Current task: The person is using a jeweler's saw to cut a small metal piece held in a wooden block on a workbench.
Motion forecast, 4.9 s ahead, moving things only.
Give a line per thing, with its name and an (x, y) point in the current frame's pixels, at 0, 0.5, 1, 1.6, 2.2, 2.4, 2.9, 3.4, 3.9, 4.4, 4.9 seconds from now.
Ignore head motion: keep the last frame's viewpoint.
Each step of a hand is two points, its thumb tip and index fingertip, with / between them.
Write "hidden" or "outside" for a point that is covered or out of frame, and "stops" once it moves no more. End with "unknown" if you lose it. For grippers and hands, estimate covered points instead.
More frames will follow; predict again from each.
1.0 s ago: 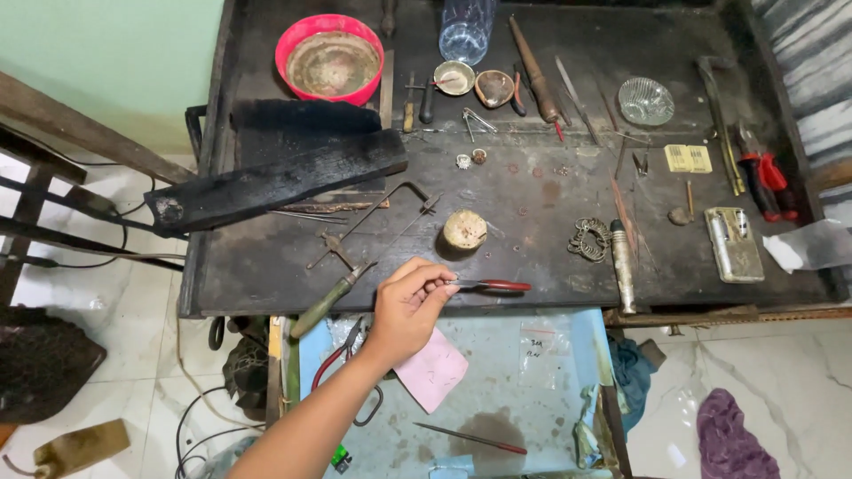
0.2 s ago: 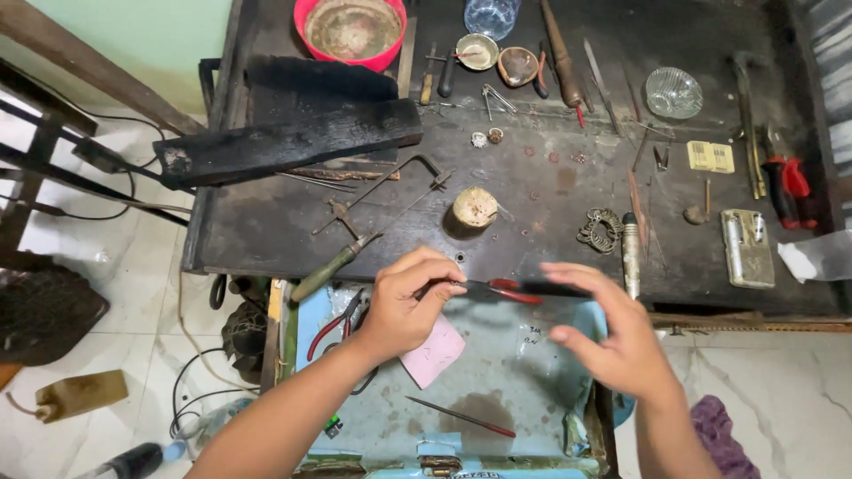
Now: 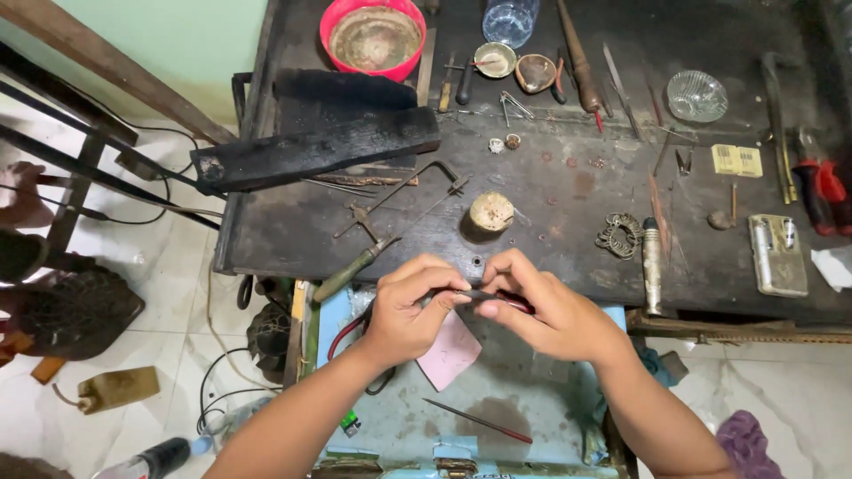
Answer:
red-handled pliers: (503, 299) (501, 281) (503, 286) (506, 286) (505, 286) (508, 288) (551, 252) (504, 287) (500, 291) (548, 227) (528, 230)
jeweler's saw with wooden handle: (371, 224) (371, 224) (371, 224) (371, 224) (371, 224) (371, 224) (371, 224) (371, 224) (371, 224) (371, 224) (391, 244)
small metal piece: hidden (467, 270) (469, 274) (470, 274) (470, 275) (474, 274) (524, 224) (477, 279) (474, 285) (519, 207) (504, 214)
left hand: (464, 288)/(467, 285) (458, 274)/(464, 261) (461, 275)/(467, 267) (464, 275)/(470, 266) (463, 276)/(469, 265) (465, 276)/(470, 267) (442, 257)/(443, 237) (470, 285)/(470, 274) (465, 286)/(466, 277) (367, 281)/(346, 259) (397, 300)/(410, 285)
right hand: (489, 307)/(488, 283) (480, 285)/(485, 271) (484, 283)/(485, 280) (487, 285)/(487, 282) (485, 286)/(484, 277) (487, 286)/(483, 277) (535, 246)/(531, 238) (487, 286)/(488, 287) (484, 289)/(484, 288) (535, 218)/(537, 204) (518, 226)/(515, 218)

